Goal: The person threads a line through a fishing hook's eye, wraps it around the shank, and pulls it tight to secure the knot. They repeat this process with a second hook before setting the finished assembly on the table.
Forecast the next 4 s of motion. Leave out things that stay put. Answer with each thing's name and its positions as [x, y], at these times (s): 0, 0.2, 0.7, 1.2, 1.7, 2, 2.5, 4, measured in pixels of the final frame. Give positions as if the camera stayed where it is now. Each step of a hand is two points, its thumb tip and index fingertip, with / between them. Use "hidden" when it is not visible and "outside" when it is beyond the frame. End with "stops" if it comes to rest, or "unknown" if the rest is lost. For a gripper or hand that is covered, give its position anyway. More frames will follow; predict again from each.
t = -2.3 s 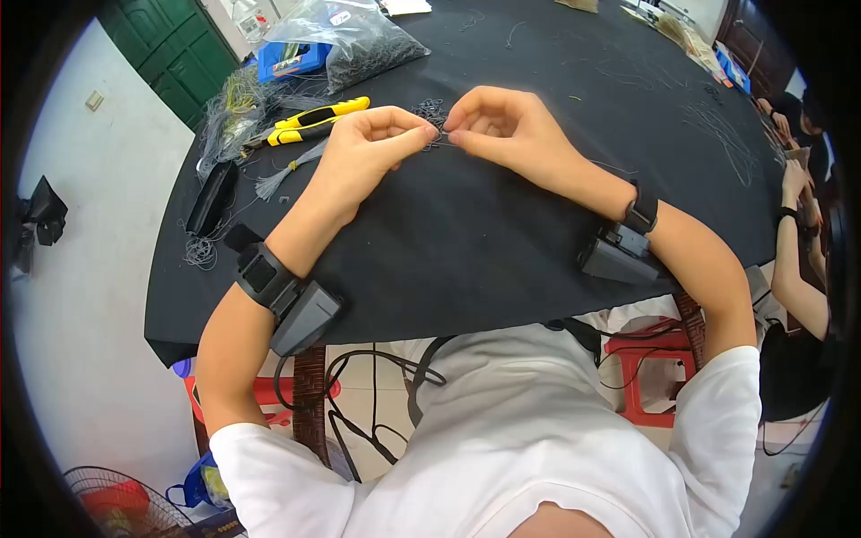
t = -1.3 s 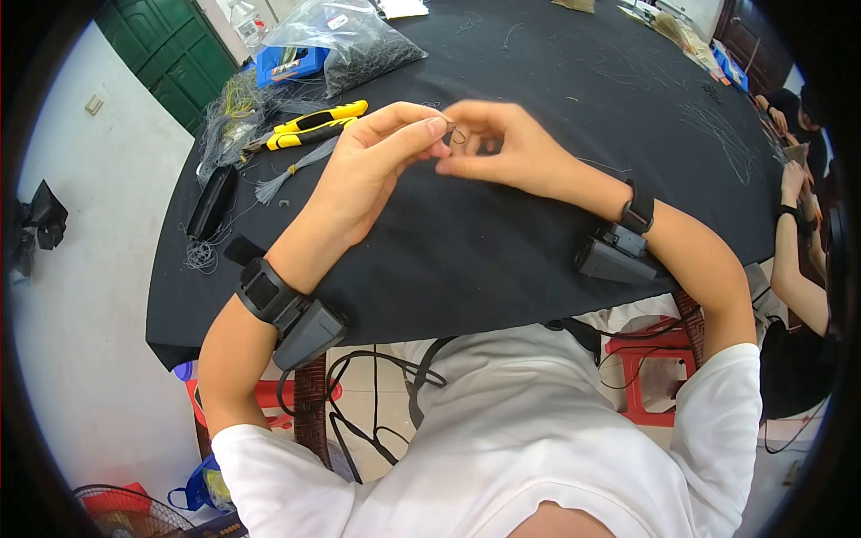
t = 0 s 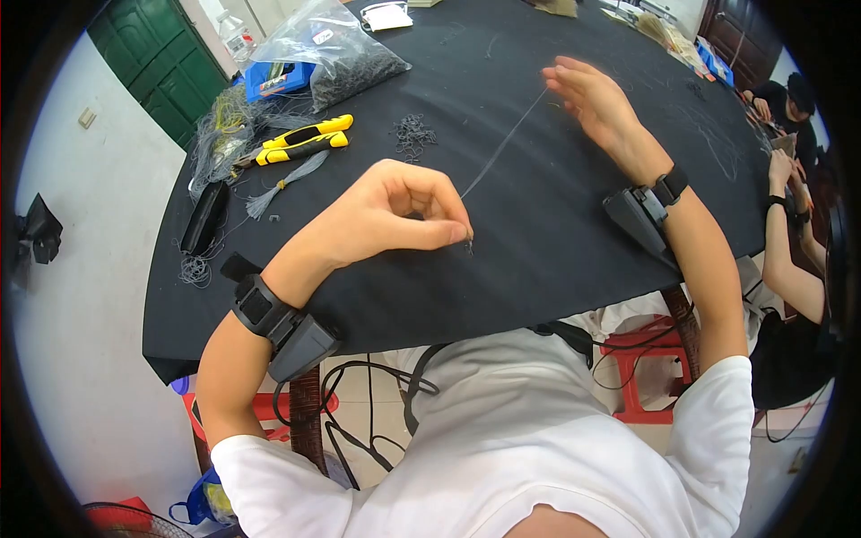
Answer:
small dark fishing hook: [470, 243] [461, 190] [455, 173] [457, 179] [459, 180] [451, 170] [449, 157] [451, 155]
thin grey fishing line: [504, 143] [497, 165] [468, 170] [455, 171] [456, 172] [455, 162] [448, 171] [447, 176]
left hand: [457, 234]/[459, 229] [447, 191]/[447, 188] [432, 173]/[438, 160] [440, 181]/[445, 170] [441, 181]/[446, 170] [438, 172]/[441, 163] [437, 155]/[443, 151] [437, 151]/[445, 149]
right hand: [558, 67]/[549, 62] [530, 78]/[517, 73] [475, 161]/[472, 160] [468, 176]/[464, 173] [468, 176]/[466, 174] [470, 160]/[461, 164] [467, 171]/[464, 172] [457, 202]/[460, 200]

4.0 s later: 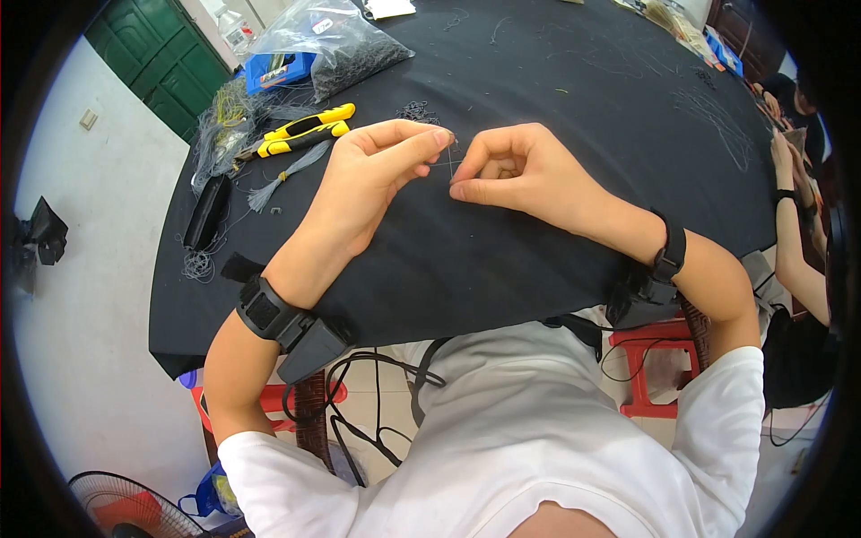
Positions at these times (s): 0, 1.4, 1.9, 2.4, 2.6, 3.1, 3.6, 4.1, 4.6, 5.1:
small dark fishing hook: [455, 141] [456, 139] [454, 133] [455, 137] [458, 141] [468, 153] [459, 149] [472, 165] [465, 153] [468, 159]
thin grey fishing line: [451, 164] [464, 143] [467, 141] [467, 145] [464, 149] [481, 157] [464, 162] [484, 170] [496, 176] [497, 175]
left hand: [440, 138]/[448, 135] [438, 136]/[447, 133] [435, 133]/[444, 128] [441, 135]/[446, 133] [442, 140]/[448, 136] [455, 155]/[461, 151] [443, 143]/[450, 141] [458, 162]/[460, 162] [448, 149]/[453, 148] [452, 156]/[460, 152]
right hand: [461, 191]/[465, 188] [495, 146]/[495, 133] [497, 138]/[499, 124] [496, 142]/[499, 128] [491, 150]/[491, 135] [495, 133]/[497, 119] [490, 166]/[491, 148] [494, 141]/[494, 128] [491, 135]/[488, 135] [496, 122]/[493, 117]

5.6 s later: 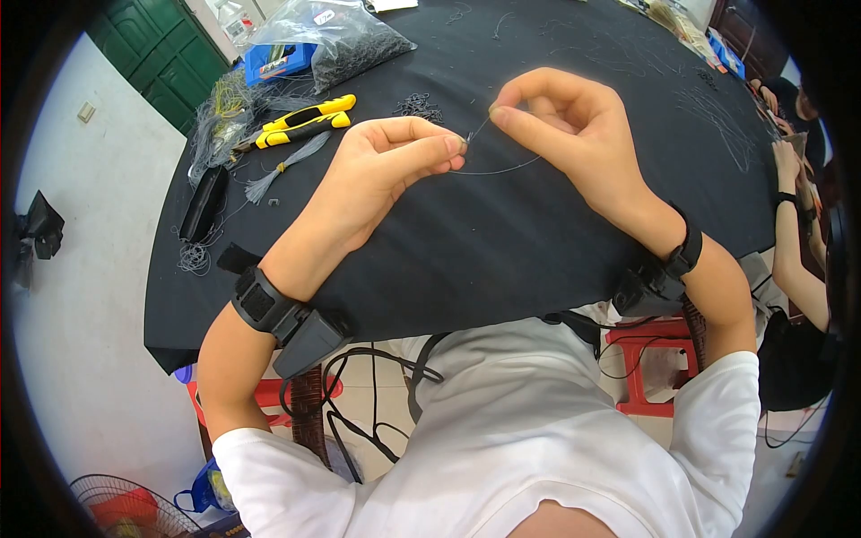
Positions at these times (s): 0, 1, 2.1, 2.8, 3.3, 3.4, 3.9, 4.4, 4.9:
small dark fishing hook: [467, 144] [462, 143] [466, 150] [476, 166] [470, 145] [468, 138] [463, 131] [486, 161] [468, 136]
thin grey fishing line: [498, 171] [472, 163] [479, 162] [492, 168] [488, 182] [484, 185] [476, 151] [495, 148] [462, 160]
left hand: [453, 143]/[462, 145] [447, 137]/[454, 136] [452, 146]/[457, 146] [462, 162]/[464, 162] [449, 141]/[456, 135] [445, 131]/[451, 127] [448, 129]/[450, 123] [466, 158]/[472, 153] [447, 130]/[453, 121]
right hand: [501, 118]/[497, 108] [487, 153]/[495, 152] [495, 149]/[497, 144] [496, 136]/[498, 131] [480, 150]/[479, 153] [474, 154]/[478, 157] [484, 164]/[491, 154] [491, 125]/[492, 114] [482, 190]/[488, 179]

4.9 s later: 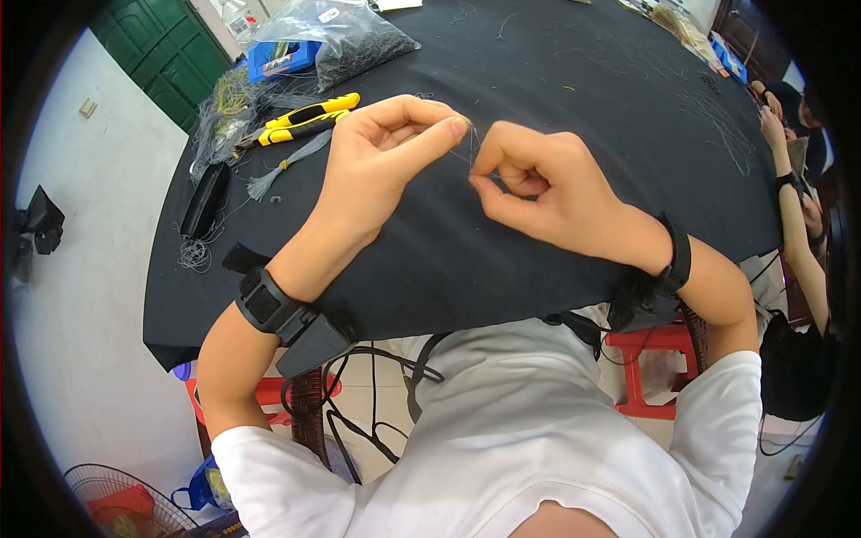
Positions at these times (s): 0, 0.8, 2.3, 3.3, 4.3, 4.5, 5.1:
small dark fishing hook: [475, 134] [489, 149] [475, 135] [478, 141] [480, 139] [483, 141] [493, 147]
thin grey fishing line: [468, 159] [488, 139] [468, 155] [472, 161] [471, 161] [476, 155] [492, 137]
left hand: [454, 129]/[460, 120] [469, 148]/[475, 139] [456, 134]/[462, 131] [461, 137]/[467, 135] [458, 134]/[469, 134] [472, 150]/[479, 144] [471, 142]/[477, 136]
right hand: [487, 189]/[494, 179] [494, 138]/[499, 134] [487, 193]/[498, 184] [492, 195]/[500, 182] [489, 196]/[497, 185] [488, 188]/[497, 174] [507, 154]/[518, 149]

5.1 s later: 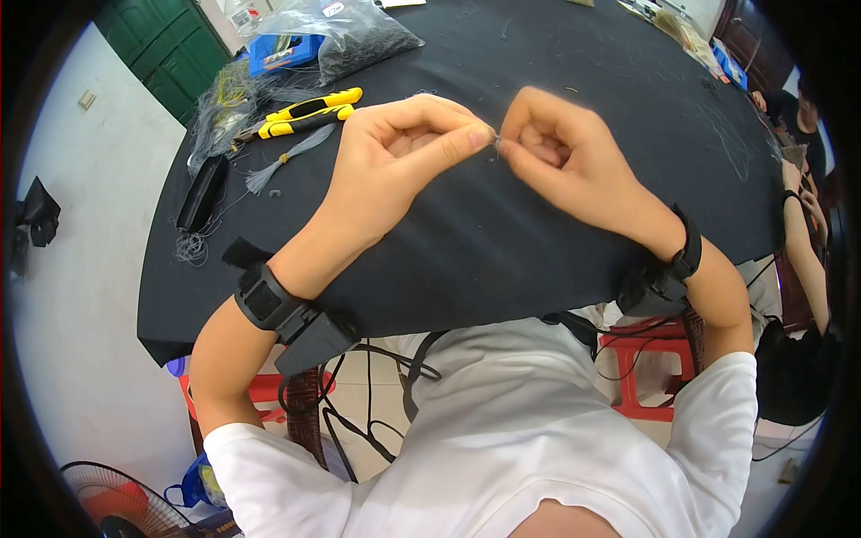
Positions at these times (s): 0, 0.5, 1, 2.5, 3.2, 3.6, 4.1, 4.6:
small dark fishing hook: [498, 145] [461, 114] [453, 106] [481, 152] [472, 174] [472, 184] [472, 190] [470, 193]
thin grey fishing line: [496, 136] [456, 167] [439, 189] [452, 140] [425, 125] [394, 113] [367, 117] [361, 123]
left hand: [477, 140]/[482, 134] [439, 103]/[453, 103] [437, 94]/[447, 100] [470, 144]/[455, 134] [362, 81]/[352, 75] [311, 68]/[301, 62] [266, 76]/[255, 74] [253, 79]/[241, 79]
right hand: [511, 153]/[522, 148] [472, 213]/[483, 210] [462, 229]/[470, 223] [485, 161]/[485, 171] [482, 185]/[489, 187] [481, 193]/[488, 193] stops

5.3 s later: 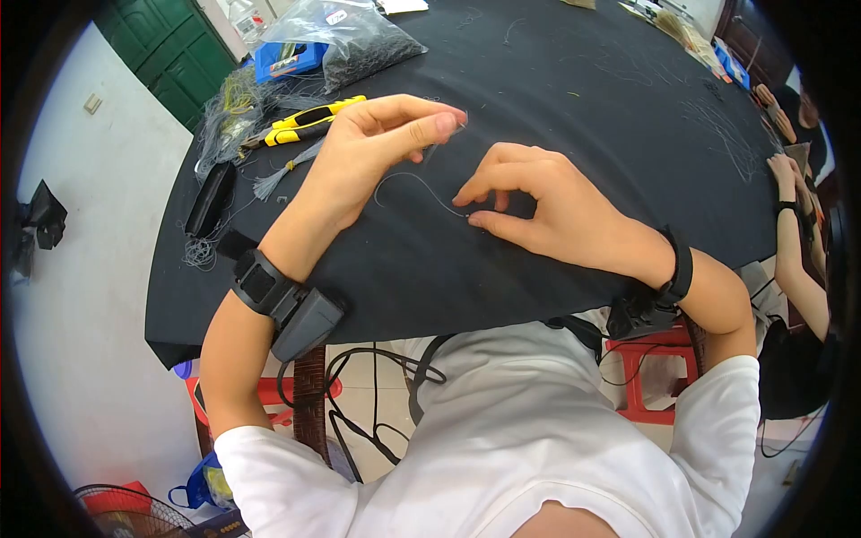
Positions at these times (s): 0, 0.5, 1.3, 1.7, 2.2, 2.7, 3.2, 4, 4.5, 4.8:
small dark fishing hook: [472, 218] [471, 232] [471, 232] [488, 229] [621, 181] hidden hidden hidden hidden hidden
thin grey fishing line: [398, 174] [432, 196] [473, 152] [499, 115] [589, 77] hidden hidden hidden hidden hidden
thin grey fishing line: hidden hidden hidden hidden hidden hidden hidden [712, 146] [654, 133] [528, 278]
left hand: [446, 126]/[457, 120] [459, 140]/[475, 129] [427, 111]/[438, 101] [379, 93]/[384, 80] [418, 114]/[428, 104] [434, 125]/[447, 118] [441, 133]/[450, 128] [445, 133]/[455, 131] [431, 120]/[444, 116] [401, 97]/[444, 107]
right hand: [487, 213]/[476, 204] [490, 158]/[477, 146] [492, 174]/[485, 178] [517, 128]/[511, 126] [610, 66]/[602, 63] [666, 4]/outside outside [721, 153]/[714, 146] [668, 139]/[661, 130] [351, 249]/[335, 232]

